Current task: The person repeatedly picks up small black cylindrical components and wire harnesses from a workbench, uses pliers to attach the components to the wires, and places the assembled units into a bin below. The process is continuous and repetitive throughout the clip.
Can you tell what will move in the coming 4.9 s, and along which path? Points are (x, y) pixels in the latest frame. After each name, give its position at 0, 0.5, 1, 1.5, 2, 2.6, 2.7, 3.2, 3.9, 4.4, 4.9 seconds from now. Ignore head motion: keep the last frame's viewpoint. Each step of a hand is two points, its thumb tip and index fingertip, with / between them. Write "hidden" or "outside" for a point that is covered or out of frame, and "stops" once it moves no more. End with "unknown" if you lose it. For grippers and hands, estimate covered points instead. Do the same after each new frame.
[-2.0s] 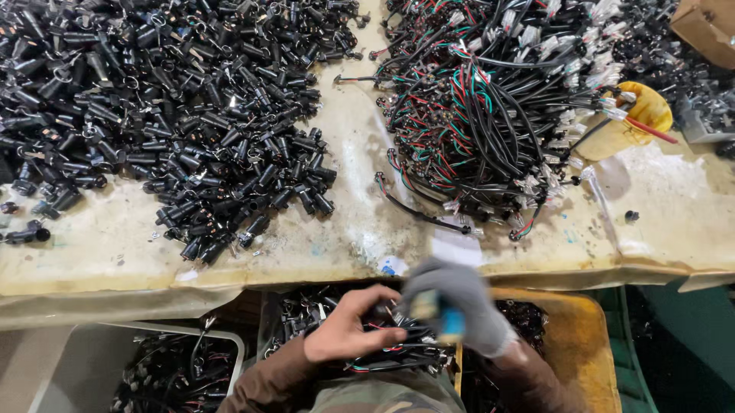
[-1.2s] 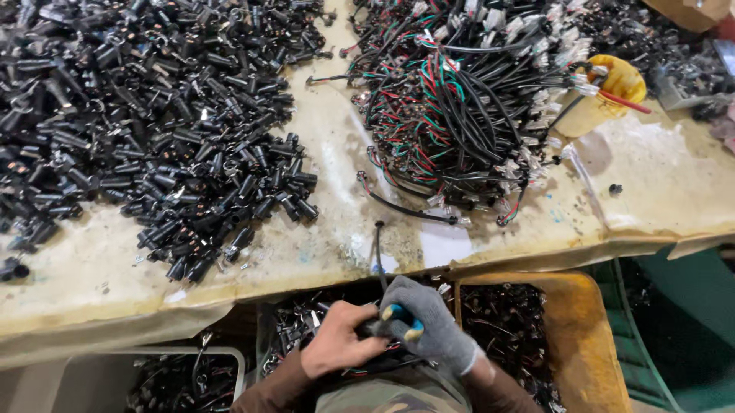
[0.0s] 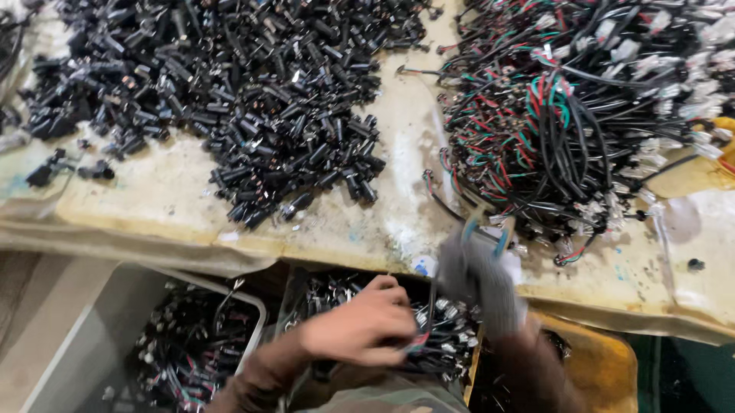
pliers with blue and yellow handles: (485, 235) (502, 188) (423, 251) (429, 239) (425, 274) (468, 309) (468, 242) (454, 182) (422, 228) (438, 234) (425, 279)
black cylindrical component: hidden hidden (386, 208) (394, 250) (388, 281) hidden hidden hidden hidden hidden hidden
black cylindrical component: hidden hidden hidden hidden hidden hidden hidden hidden (374, 225) (388, 274) (398, 284)
black wire harness: (448, 210) (460, 207) (470, 205) (463, 203) (374, 245) (394, 266) (414, 294) hidden hidden hidden hidden
black wire harness: hidden hidden hidden hidden hidden hidden hidden hidden (475, 197) (480, 195) (401, 241)
left hand: (396, 362)/(402, 344) (373, 178)/(378, 162) (379, 213)/(388, 207) (406, 263)/(412, 253) (403, 306)/(400, 288) (422, 351)/(422, 332) (397, 363)/(404, 351) (382, 213)/(379, 199) (372, 222)/(379, 213) (402, 286)/(407, 278) (410, 299)/(413, 275)
right hand: (447, 242)/(447, 248) (443, 203)/(445, 190) (417, 256)/(425, 240) (424, 250)/(429, 240) (402, 281)/(412, 276) (471, 293)/(441, 312) (449, 239)/(441, 256) (452, 187)/(458, 179) (421, 239)/(425, 222) (423, 246)/(426, 238) (410, 281)/(416, 266)

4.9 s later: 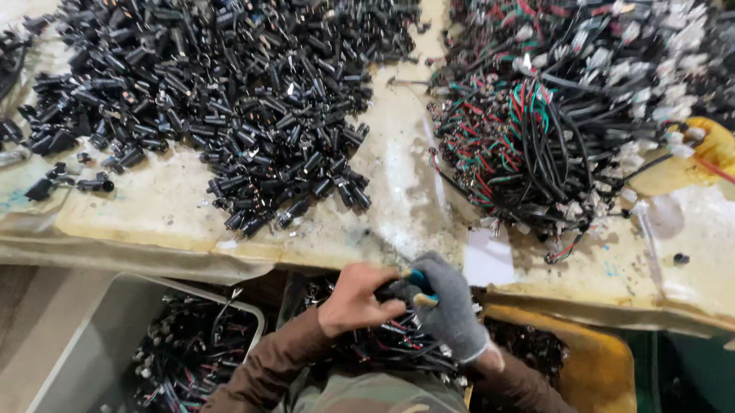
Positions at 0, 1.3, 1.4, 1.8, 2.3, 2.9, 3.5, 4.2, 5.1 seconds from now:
pliers with blue and yellow handles: (418, 286) (478, 337) (462, 335) (428, 165) (405, 264) (405, 239) (421, 295) (486, 333) (436, 220)
black cylindrical component: hidden hidden hidden (353, 135) (353, 136) (374, 241) (389, 297) (404, 354) hidden
black wire harness: (394, 249) (418, 286) (418, 269) (400, 340) hidden hidden hidden hidden hidden
black wire harness: hidden hidden hidden hidden (435, 188) (449, 201) (417, 219) (414, 280) hidden
left hand: (404, 306)/(406, 282) (430, 368)/(435, 351) (421, 354)/(422, 337) (355, 386)/(394, 358) (343, 140)/(350, 127) (366, 224)/(381, 238) (405, 313)/(408, 297) (425, 365)/(428, 345) (376, 145)/(371, 126)
right hand: (403, 287)/(409, 273) (454, 343)/(441, 345) (433, 323)/(434, 329) (418, 176)/(434, 172) (401, 249)/(401, 246) (413, 248)/(411, 233) (411, 307)/(406, 292) (475, 333)/(450, 346) (441, 224)/(441, 209)

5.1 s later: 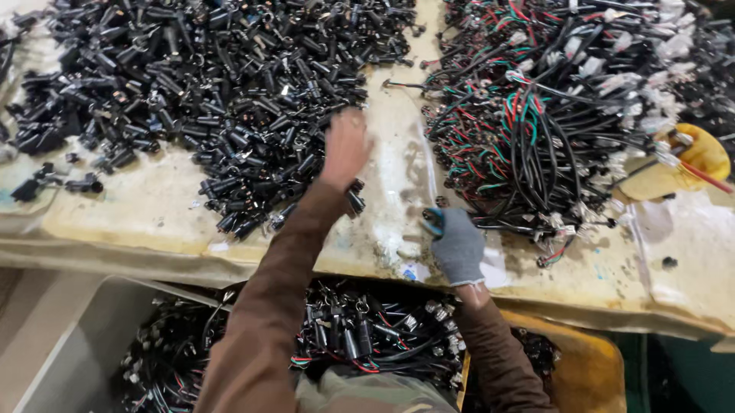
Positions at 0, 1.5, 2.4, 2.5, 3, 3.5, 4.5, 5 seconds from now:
pliers with blue and yellow handles: (434, 223) (446, 244) (412, 308) (408, 313) (474, 296) (445, 200) (401, 241) (402, 235)
black cylindrical component: hidden (371, 271) (378, 307) (382, 312) (404, 337) hidden hidden hidden
black cylindrical component: hidden hidden hidden hidden hidden hidden (356, 274) (373, 275)
black wire harness: (494, 226) (497, 255) (412, 232) (391, 242) (422, 264) hidden hidden hidden
left hand: (375, 147)/(370, 128) (368, 264)/(383, 274) (398, 331)/(400, 312) (392, 337)/(393, 319) (419, 357)/(418, 333) (359, 377)/(388, 355) (381, 290)/(365, 269) (373, 266)/(382, 270)
right hand: (439, 227)/(439, 212) (416, 246)/(423, 238) (409, 320)/(400, 295) (393, 321)/(387, 296) (470, 291)/(460, 313) (436, 209)/(455, 210) (403, 249)/(409, 235) (399, 239)/(408, 229)

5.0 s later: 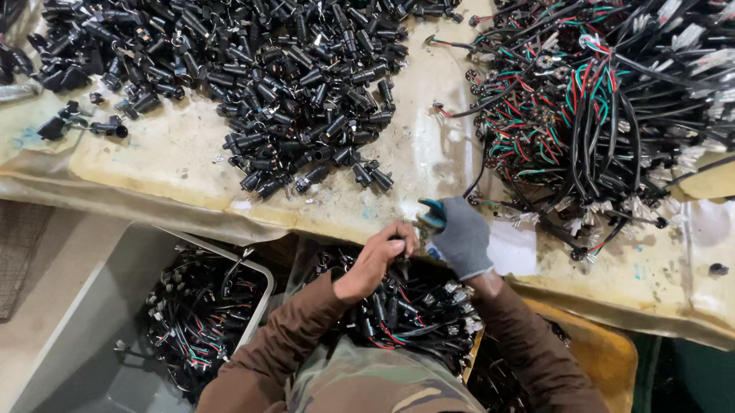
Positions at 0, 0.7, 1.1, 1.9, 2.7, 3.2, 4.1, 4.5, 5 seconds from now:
pliers with blue and yellow handles: (432, 213) (447, 277) (523, 326) (600, 229) (442, 220) (494, 338) (507, 319) (448, 100) (433, 234)
black cylindrical component: (400, 255) (405, 280) (430, 336) hidden hidden hidden hidden hidden hidden
black cylindrical component: (381, 179) (381, 179) (381, 179) (382, 188) (401, 263) (414, 312) (436, 343) hidden hidden
black wire harness: (479, 176) (410, 218) (436, 258) hidden hidden hidden hidden hidden hidden
black wire harness: hidden hidden hidden (640, 223) (526, 212) (508, 224) (460, 255) hidden hidden
black wire harness: (470, 111) (470, 111) (470, 111) (470, 111) (470, 111) (470, 111) (470, 111) (481, 154) (490, 190)
left hand: (401, 245)/(409, 250) (419, 297)/(418, 277) (446, 351)/(450, 331) (378, 209)/(391, 191) (386, 249)/(402, 257) (422, 318)/(427, 294) (447, 345)/(454, 323) (363, 364)/(408, 340) (394, 114)/(390, 106)
right hand: (429, 218)/(439, 208) (432, 277)/(440, 272) (521, 332)/(487, 334) (552, 208)/(557, 207) (444, 231)/(450, 218) (453, 312)/(457, 298) (482, 306)/(467, 313) (438, 116)/(453, 113) (430, 240)/(433, 230)

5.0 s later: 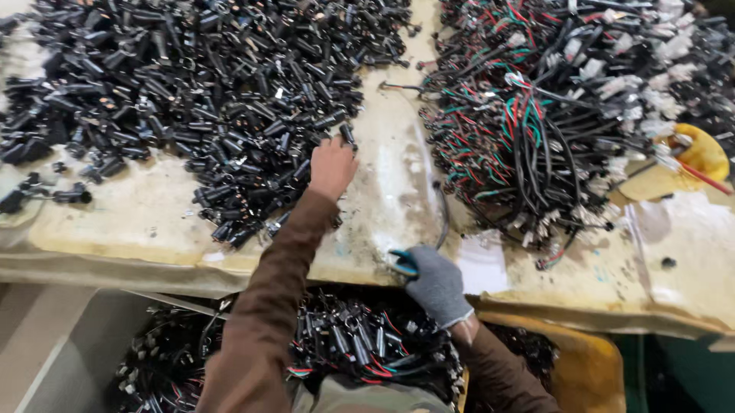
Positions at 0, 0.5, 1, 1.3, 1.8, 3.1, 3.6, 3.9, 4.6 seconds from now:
pliers with blue and yellow handles: (404, 264) (415, 262) (467, 284) (446, 324) hidden (491, 331) (562, 69) (516, 130) (423, 254)
black cylindrical component: hidden (348, 194) (386, 288) (387, 290) (374, 296) hidden hidden hidden hidden
black wire harness: (444, 218) (457, 223) (451, 227) (443, 242) hidden (420, 303) hidden hidden hidden
handful of black cylindrical components: hidden hidden hidden hidden hidden (253, 206) (253, 206) (246, 203) (302, 234)
left hand: (357, 156)/(353, 149) (358, 195)/(356, 187) (385, 275)/(397, 285) (382, 280)/(392, 287) (389, 311)/(387, 295) (421, 372)/(423, 347) (358, 369)/(386, 335) (286, 168)/(252, 150) (366, 152)/(351, 150)
right hand: (402, 271)/(404, 260) (414, 273)/(419, 257) (425, 280)/(441, 270) (412, 312)/(425, 300) (608, 304)/(628, 296) (480, 329)/(466, 338) (565, 92)/(570, 86) (601, 91)/(605, 74) (422, 264)/(423, 244)

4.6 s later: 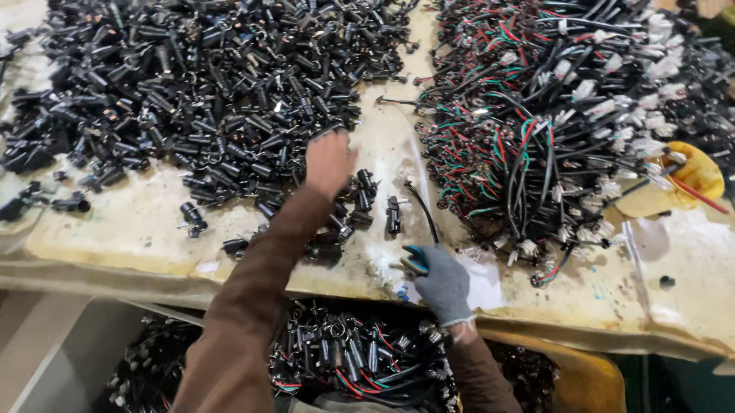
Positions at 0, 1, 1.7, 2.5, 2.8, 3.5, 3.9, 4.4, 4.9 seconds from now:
pliers with blue and yellow handles: (415, 260) (409, 264) (432, 308) (485, 346) (485, 369) (513, 176) (488, 182) (463, 247) (488, 233)
black cylindrical component: hidden (401, 325) (368, 293) (397, 377) (392, 380) hidden hidden hidden hidden
black wire harness: (427, 215) (427, 214) (409, 259) (387, 305) (393, 312) (394, 309) (395, 324) (397, 328) (396, 367)
bundle of wire harnesses: (531, 172) (531, 172) (531, 172) (531, 172) (531, 172) (529, 185) (502, 202) (506, 221) (502, 201)
left hand: (359, 158)/(344, 157) (414, 355)/(423, 310) (377, 301)/(383, 295) (405, 384)/(400, 365) (412, 393)/(420, 369) (397, 367)/(393, 350) (405, 404)/(402, 383) (408, 407)/(418, 386) (355, 409)/(383, 381)
right hand: (413, 270)/(414, 251) (398, 272)/(412, 257) (406, 304)/(415, 300) (482, 343)/(453, 353) (475, 367)/(448, 375) (507, 172)/(514, 169) (475, 183)/(501, 175) (462, 236)/(477, 229) (476, 234)/(494, 220)

